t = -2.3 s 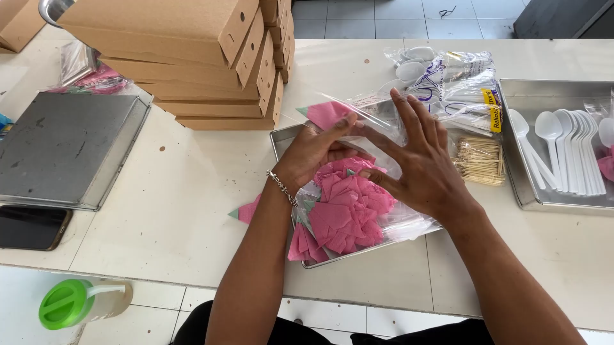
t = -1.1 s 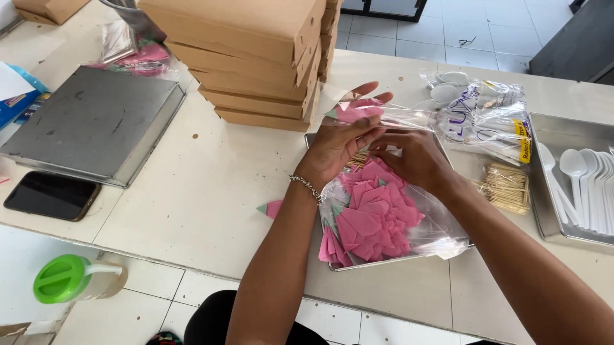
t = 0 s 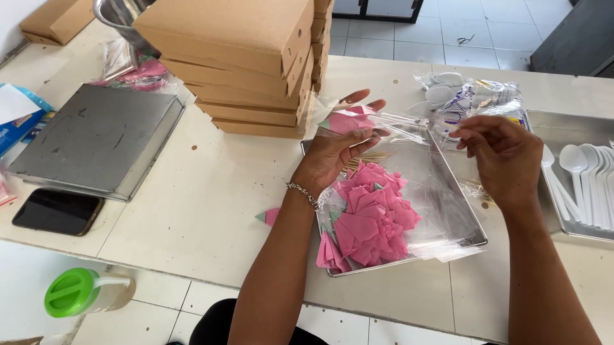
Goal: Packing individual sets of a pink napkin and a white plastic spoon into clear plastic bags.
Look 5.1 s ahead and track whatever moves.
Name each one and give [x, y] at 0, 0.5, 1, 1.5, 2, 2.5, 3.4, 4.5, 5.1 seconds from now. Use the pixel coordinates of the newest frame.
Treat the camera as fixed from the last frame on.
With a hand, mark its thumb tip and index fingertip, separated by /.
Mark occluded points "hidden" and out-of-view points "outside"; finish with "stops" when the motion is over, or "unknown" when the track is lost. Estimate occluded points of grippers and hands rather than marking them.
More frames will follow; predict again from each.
clear plastic bag: [374, 123] [383, 129] [393, 133] [389, 130] [388, 130] [392, 130] [397, 130] [393, 129] [389, 132]
folded pink napkin: [347, 120] [367, 129] stops
white plastic spoon: [554, 180] [554, 180] [554, 180] [554, 180] [554, 180] [554, 180] [554, 171] [497, 122] [422, 132]
wooden toothpick: [441, 132] [406, 144] [395, 142] [401, 146] [385, 144] stops
left hand: [372, 132]/[369, 95] [389, 147]/[388, 104] [374, 121]/[384, 103] [376, 123]/[382, 102] [377, 126]/[381, 106] [386, 129]/[390, 109] [385, 129]/[389, 108] stops
right hand: [462, 128]/[462, 126] [420, 142]/[425, 139] [455, 131]/[437, 135] [431, 145]/[421, 129] [420, 157]/[405, 142] [416, 162]/[399, 149] [542, 177]/[555, 175] [485, 119]/[533, 104] [446, 136]/[456, 133]

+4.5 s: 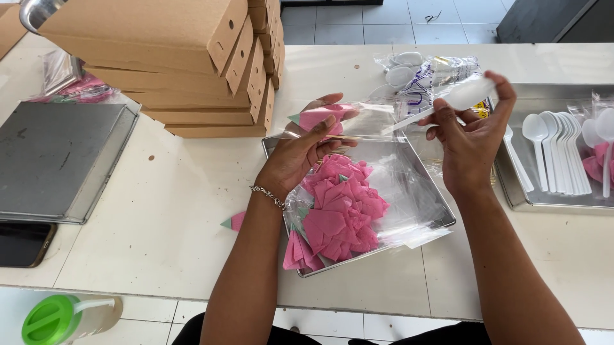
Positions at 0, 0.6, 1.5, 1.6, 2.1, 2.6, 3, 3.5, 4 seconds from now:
clear plastic bag: [345, 120] [344, 123] [344, 126] [342, 123] [336, 120] [375, 115] [384, 104] [522, 57] outside
folded pink napkin: [319, 119] [318, 119] [315, 119] [317, 120] [310, 116] [360, 114] [370, 113] [506, 67] outside
white plastic spoon: [446, 103] [377, 120] [349, 129] [348, 128] [327, 122] [375, 118] [393, 102] [533, 51] outside
left hand: [333, 120]/[340, 97] [333, 121]/[337, 98] [333, 119]/[338, 96] [334, 121]/[340, 98] [326, 119]/[333, 93] [316, 111]/[337, 96] [346, 137]/[349, 122] [342, 122]/[350, 104] [340, 121]/[347, 111]
right hand: [437, 100]/[482, 80] [402, 120]/[413, 117] [396, 127]/[398, 102] [390, 127]/[390, 103] [389, 126]/[396, 121] [417, 119]/[420, 108] [415, 126]/[428, 101] [498, 102]/[503, 100] outside

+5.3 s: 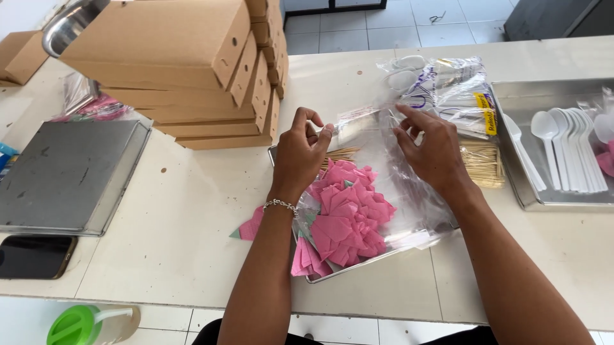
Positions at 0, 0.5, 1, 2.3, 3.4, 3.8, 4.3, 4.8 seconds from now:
clear plastic bag: [360, 123] [347, 130] [360, 176] [334, 147] [329, 154] [333, 156] [341, 164] [341, 165]
folded pink napkin: hidden hidden hidden hidden [365, 190] [373, 190] [397, 134] [431, 129]
left hand: [329, 128]/[323, 123] [343, 135]/[345, 129] [363, 153]/[365, 151] [329, 120]/[328, 121] [324, 119]/[326, 120] [328, 122]/[330, 119] [337, 129]/[340, 130] [348, 137]/[336, 142]
right hand: [398, 129]/[396, 107] [373, 158]/[367, 133] [378, 140]/[374, 130] [361, 165]/[358, 164] [350, 179]/[348, 180] [357, 173]/[350, 168] [414, 105]/[416, 105] [433, 98]/[438, 99]

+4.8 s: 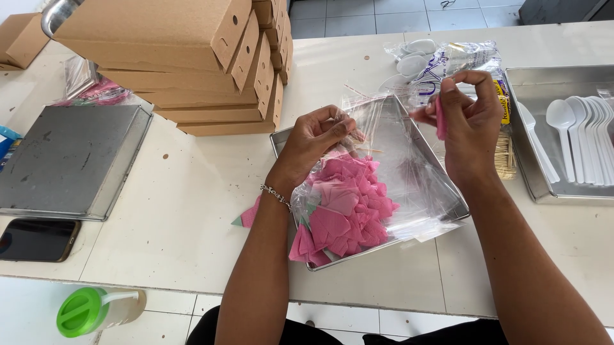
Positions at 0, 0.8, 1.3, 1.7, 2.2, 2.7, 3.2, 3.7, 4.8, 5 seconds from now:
clear plastic bag: [345, 153] [346, 161] [346, 172] [347, 168] [348, 172] [343, 171] [339, 171] [349, 147] [359, 117] [358, 118]
folded pink napkin: [440, 117] [435, 109] [407, 98] [387, 117] [379, 129] [379, 124] [374, 131] [386, 121] [373, 135] [373, 135]
left hand: [353, 124]/[340, 130] [357, 137]/[352, 138] [364, 143]/[361, 146] [364, 143]/[364, 146] [359, 144]/[360, 145] [357, 145]/[362, 141] [358, 146]/[362, 137] [350, 123]/[369, 134] [348, 124]/[337, 85] [351, 127]/[335, 86]
right hand: [444, 83]/[449, 84] [418, 106]/[420, 93] [400, 116]/[398, 114] [410, 123]/[390, 100] [401, 115]/[399, 87] [396, 120]/[397, 110] [390, 129]/[384, 123] [401, 127]/[393, 110] [367, 149]/[370, 131] [366, 138]/[364, 131]

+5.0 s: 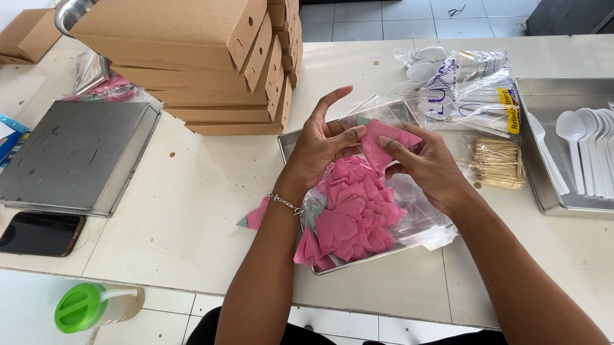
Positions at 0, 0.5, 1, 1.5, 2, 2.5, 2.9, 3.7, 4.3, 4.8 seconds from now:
clear plastic bag: [369, 123] [364, 121] [366, 120] [365, 120] [352, 114] stops
folded pink napkin: [384, 140] [381, 134] [371, 126] [366, 126] [356, 122] [352, 125] [350, 120] [351, 125] [339, 113] [327, 104]
left hand: [363, 132]/[347, 90] [359, 131]/[341, 92] [349, 121]/[332, 90] [366, 135]/[352, 95] [342, 110]/[303, 90] [355, 122]/[307, 88] [357, 120]/[308, 83] [358, 120]/[360, 124] [348, 115]/[354, 119] [338, 109]/[340, 109]
right hand: [377, 143]/[375, 136] [382, 142]/[390, 121] [382, 142]/[371, 135] [365, 160]/[359, 122] [363, 164]/[362, 119] [361, 167]/[358, 124] [365, 163]/[363, 121] [366, 165]/[370, 139] [364, 163]/[359, 131] [367, 156]/[356, 133]

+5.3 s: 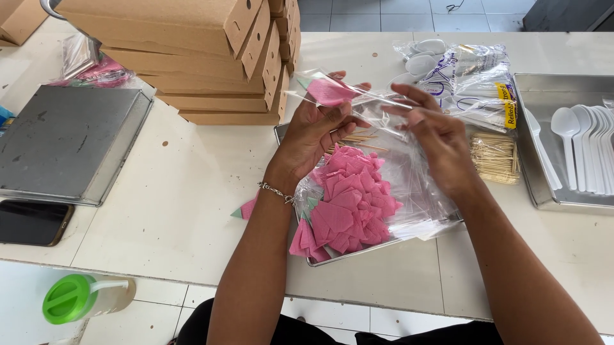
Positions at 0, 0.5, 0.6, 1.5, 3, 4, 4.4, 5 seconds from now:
clear plastic bag: [350, 101] [355, 99] [353, 99] [355, 99] [359, 102] [345, 100] [361, 107] [395, 110]
folded pink napkin: [326, 91] [319, 87] [320, 86] [321, 92] [326, 97] [317, 85] [329, 102] [368, 121]
wooden toothpick: [370, 148] [370, 148] [372, 153] [406, 109] [369, 120] [353, 122] hidden hidden
left hand: [350, 106]/[344, 75] [343, 103]/[334, 70] [343, 101]/[334, 69] [343, 105]/[337, 78] [351, 118]/[351, 78] [338, 103]/[350, 77] [355, 125]/[363, 126] [357, 116]/[365, 97]
right hand: [412, 113]/[382, 107] [386, 153]/[381, 146] [387, 152]/[384, 149] [421, 111]/[425, 108] [405, 125]/[385, 114] [384, 138]/[371, 111] [399, 122]/[397, 119] [435, 108]/[433, 94]

